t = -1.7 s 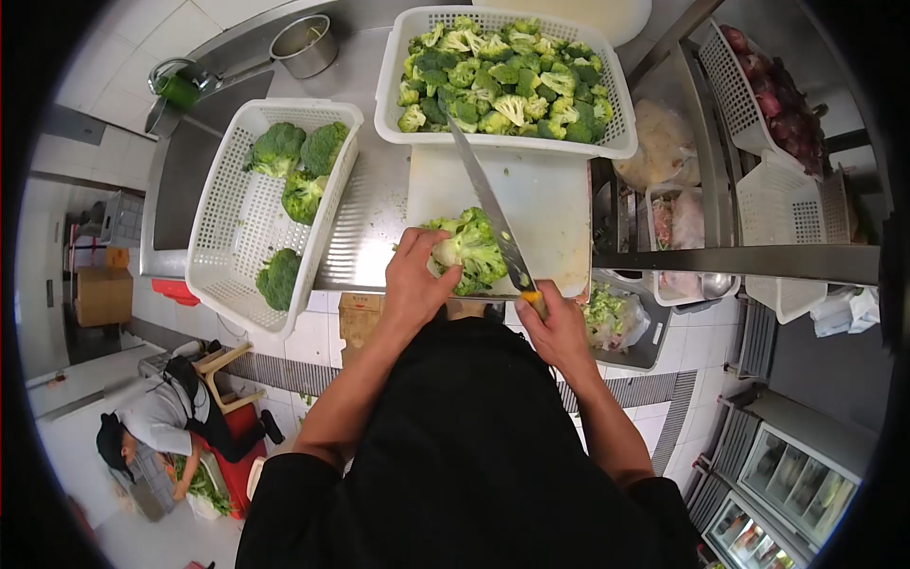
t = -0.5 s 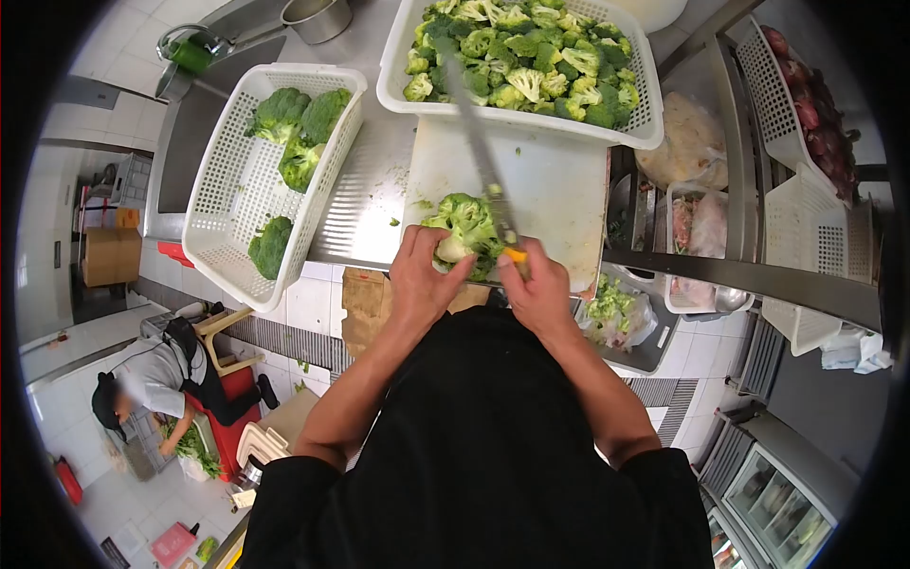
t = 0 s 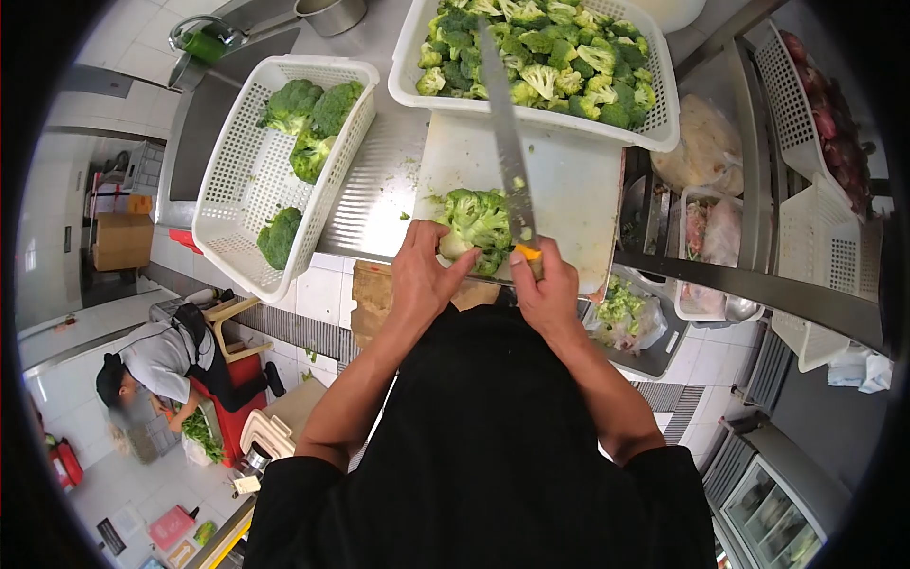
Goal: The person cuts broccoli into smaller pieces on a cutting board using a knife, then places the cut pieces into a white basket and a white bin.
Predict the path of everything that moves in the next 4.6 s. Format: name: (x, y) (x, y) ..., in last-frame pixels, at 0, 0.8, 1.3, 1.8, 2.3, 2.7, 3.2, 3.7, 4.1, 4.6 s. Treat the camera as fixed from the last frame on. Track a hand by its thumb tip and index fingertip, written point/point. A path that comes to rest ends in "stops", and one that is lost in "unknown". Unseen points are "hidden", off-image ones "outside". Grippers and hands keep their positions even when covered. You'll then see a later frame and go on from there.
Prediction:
long knife with yellow handle: (513, 171) (498, 184) (497, 191) (503, 162) (484, 184) (510, 163) (526, 153) (515, 166) (475, 194) (496, 175)
large broccoli head: (473, 229) (477, 211) (479, 222) (478, 217) (471, 213) (487, 222) (489, 221) (475, 221) (469, 217) (468, 217)
left hand: (473, 249)/(443, 228) (454, 249)/(480, 205) (472, 248)/(461, 212) (472, 242)/(447, 216) (465, 244)/(464, 211) (477, 256)/(483, 227) (474, 258)/(479, 231) (472, 242)/(457, 214) (471, 228)/(443, 213) (454, 224)/(435, 209)
right hand: (512, 250)/(523, 237) (512, 246)/(523, 229) (513, 257)/(523, 241) (511, 232)/(520, 220) (501, 246)/(511, 231) (521, 243)/(530, 223) (528, 233)/(536, 220) (529, 240)/(538, 227) (499, 245)/(509, 231) (516, 237)/(526, 225)

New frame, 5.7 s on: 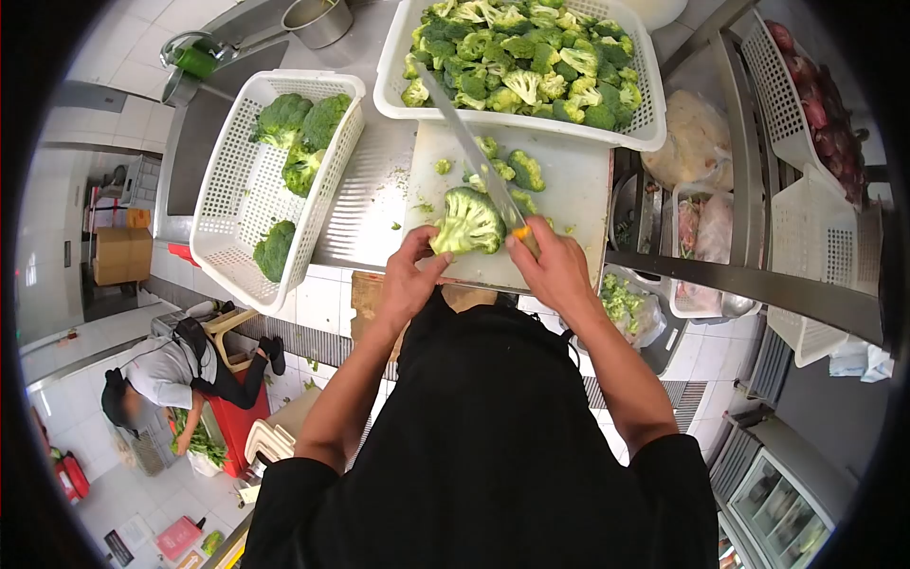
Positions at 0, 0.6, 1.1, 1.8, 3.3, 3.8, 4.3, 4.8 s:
long knife with yellow handle: (491, 179) (521, 277) (473, 233) (506, 271) (604, 305) (591, 297) (589, 267) (594, 283)
oval broccoli floret: (526, 171) (526, 171) (526, 171) (526, 171) (563, 185) (568, 190) (570, 192) (579, 200)
left hand: (449, 251)/(438, 228) (453, 243)/(439, 218) (457, 237)/(437, 218) (407, 235)/(404, 223) (551, 190)/(567, 168) (557, 193)/(578, 177) (556, 194)/(581, 178) (559, 198)/(592, 195)
right hand: (514, 235)/(526, 224) (560, 339)/(579, 328) (501, 270)/(512, 263) (531, 321)/(542, 309) (602, 359)/(613, 350) (596, 348)/(605, 343) (596, 313)/(607, 312) (602, 341)/(614, 337)

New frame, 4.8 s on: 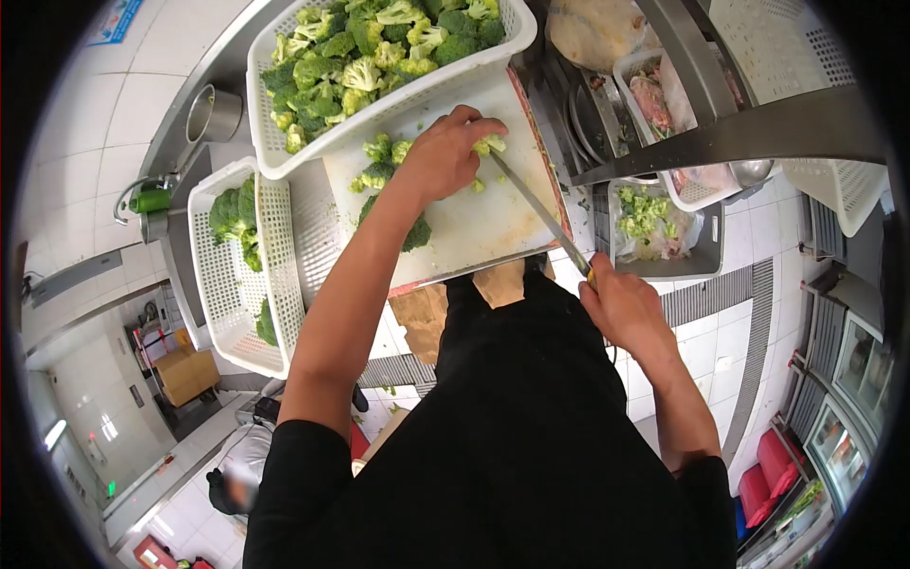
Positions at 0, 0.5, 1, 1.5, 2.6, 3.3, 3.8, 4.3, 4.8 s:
long knife with yellow handle: (550, 223) (547, 219) (544, 219) (543, 217) (540, 236) (532, 218) (549, 233) (541, 225) (536, 218)
oval broccoli floret: (488, 144) (421, 146) (404, 113) hidden hidden hidden hidden hidden hidden
left hand: (465, 154)/(499, 131) (402, 148)/(409, 119) (381, 118)/(385, 98) (391, 160)/(385, 132) (451, 144)/(445, 123) (452, 153)/(450, 126) (359, 86)/(345, 42) (441, 197)/(435, 161) (369, 160)/(358, 139)
right hand: (586, 284)/(602, 274) (580, 282)/(596, 268) (581, 282)/(595, 268) (577, 278)/(591, 266) (576, 298)/(591, 285) (573, 267)/(580, 246) (588, 288)/(601, 275) (581, 278)/(594, 265) (577, 276)/(590, 262)

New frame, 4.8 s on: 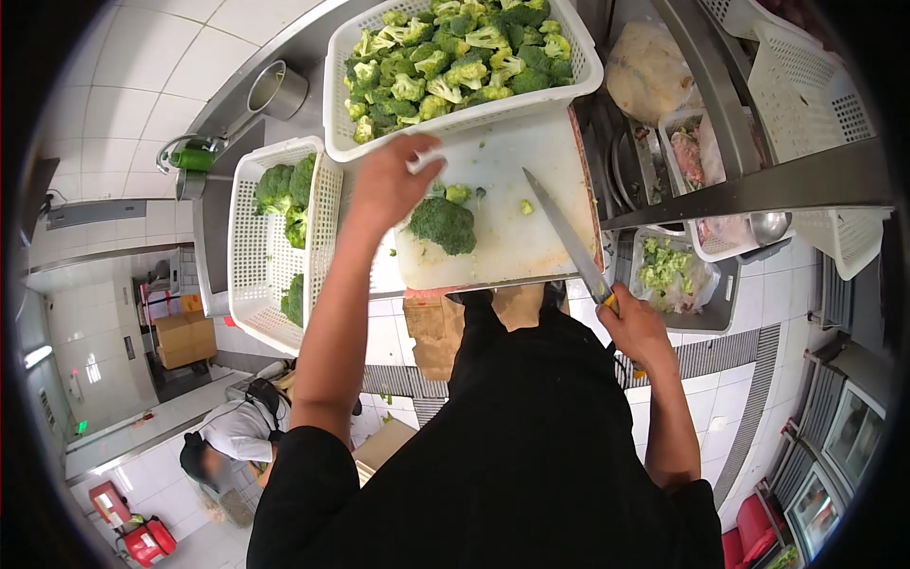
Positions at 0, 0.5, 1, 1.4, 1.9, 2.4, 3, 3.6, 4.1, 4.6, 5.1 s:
long knife with yellow handle: (574, 246) (575, 247) (523, 271) (467, 252) (600, 247) (554, 265) (594, 235) (593, 240) (543, 273) (536, 278) (478, 211)
large broccoli head: (442, 223) (442, 223) (377, 181) (366, 204) (476, 223) (464, 211) (458, 204) (444, 205) (462, 210) stops
left hand: (440, 162)/(433, 142) (403, 154)/(394, 107) (380, 202)/(367, 157) (370, 225)/(354, 185) (464, 213)/(449, 209) (451, 237)/(443, 197) (502, 203)/(509, 187) (420, 99)/(418, 82) (469, 231)/(450, 199) stops
right hand: (603, 303)/(616, 293) (601, 301)/(614, 291) (561, 321)/(571, 302) (480, 290)/(491, 273) (600, 300)/(614, 293) (576, 321)/(591, 302) (599, 300)/(608, 293) (599, 310)/(612, 297) (569, 325)/(584, 309) (566, 331)/(582, 316) (506, 246)/(517, 238)

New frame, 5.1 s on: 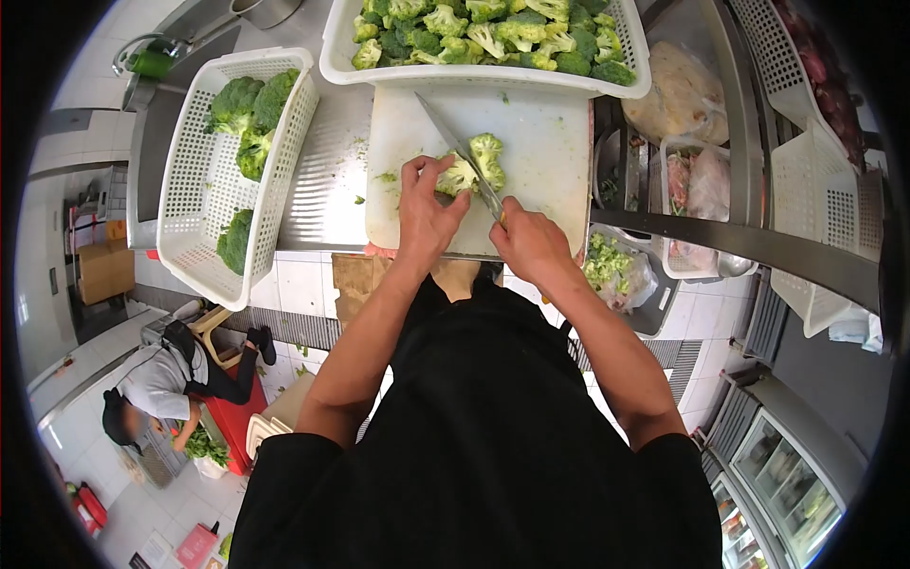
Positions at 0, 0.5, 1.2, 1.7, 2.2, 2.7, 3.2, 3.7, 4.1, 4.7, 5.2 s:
long knife with yellow handle: (476, 176) (530, 251) (516, 254) (516, 246) (519, 269) (513, 278) (501, 273) (522, 276) (554, 271) (570, 258) (576, 254)
large broccoli head: (465, 168) (436, 170) (441, 169) (433, 177) (436, 172) (418, 188) (422, 187) (419, 173) (465, 154) (370, 53) (370, 53)
elongated broccoli chunk: hidden (495, 156) (495, 156) (495, 156) (495, 156) (495, 156) (495, 156) (495, 156) (495, 156) (495, 156) (481, 144)
left hand: (465, 192)/(450, 155) (429, 186)/(423, 144) (432, 182)/(438, 149) (414, 196)/(428, 161) (433, 186)/(424, 157) (415, 195)/(409, 174) (423, 190)/(415, 170) (423, 177)/(416, 138) (477, 169)/(465, 133) (318, 40)/(298, 17) (469, 160)/(479, 146)
right hand: (500, 221)/(511, 215) (558, 312)/(572, 305) (545, 304)/(559, 301) (537, 283)/(549, 274) (550, 318)/(564, 311) (545, 330)/(560, 324) (528, 317)/(543, 310) (562, 326)/(576, 315) (585, 336)/(597, 328) (590, 331)/(604, 319) (587, 316)/(598, 307)

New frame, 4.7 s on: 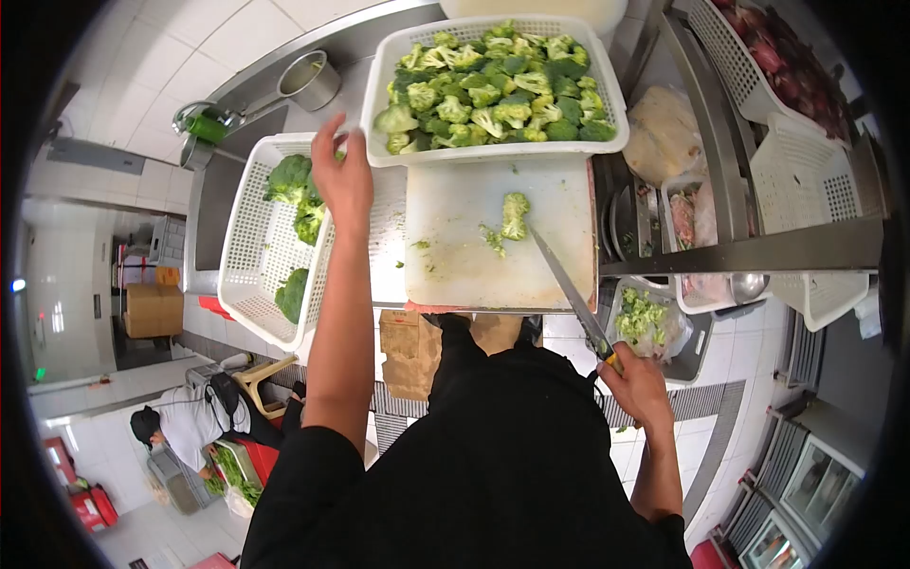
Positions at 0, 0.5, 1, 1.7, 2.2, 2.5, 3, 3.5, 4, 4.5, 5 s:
long knife with yellow handle: (577, 302) (583, 297) (540, 310) (534, 312) (551, 320) (564, 320) (479, 318) (609, 276) (598, 285) (573, 289) (564, 310)
small broccoli head: (291, 294) (291, 294) (291, 294) (291, 294) (291, 294) (291, 294) (291, 294) (291, 294) (279, 269) (468, 262) (487, 254)
elongated broccoli chunk: (515, 215) (494, 211) (467, 245) (473, 244) (484, 240) (472, 181) (452, 25) hidden hidden hidden hidden
left hand: (356, 132)/(339, 112) (486, 226)/(493, 212) (447, 244)/(460, 222) (461, 254)/(456, 235) (473, 245)/(475, 223) (469, 185)/(463, 169) (463, 249)/(466, 239) (315, 269)/(311, 259) (287, 268)/(261, 250) (457, 294)/(469, 262) (476, 289)/(502, 247)
right hand: (600, 365)/(614, 355) (595, 351)/(608, 343) (566, 361)/(579, 345) (559, 351)/(573, 343) (588, 366)/(603, 354) (595, 370)/(611, 364) (499, 342)/(507, 328) (605, 332)/(617, 320) (604, 335)/(612, 325) (587, 346)/(600, 334) (585, 364)/(596, 350)

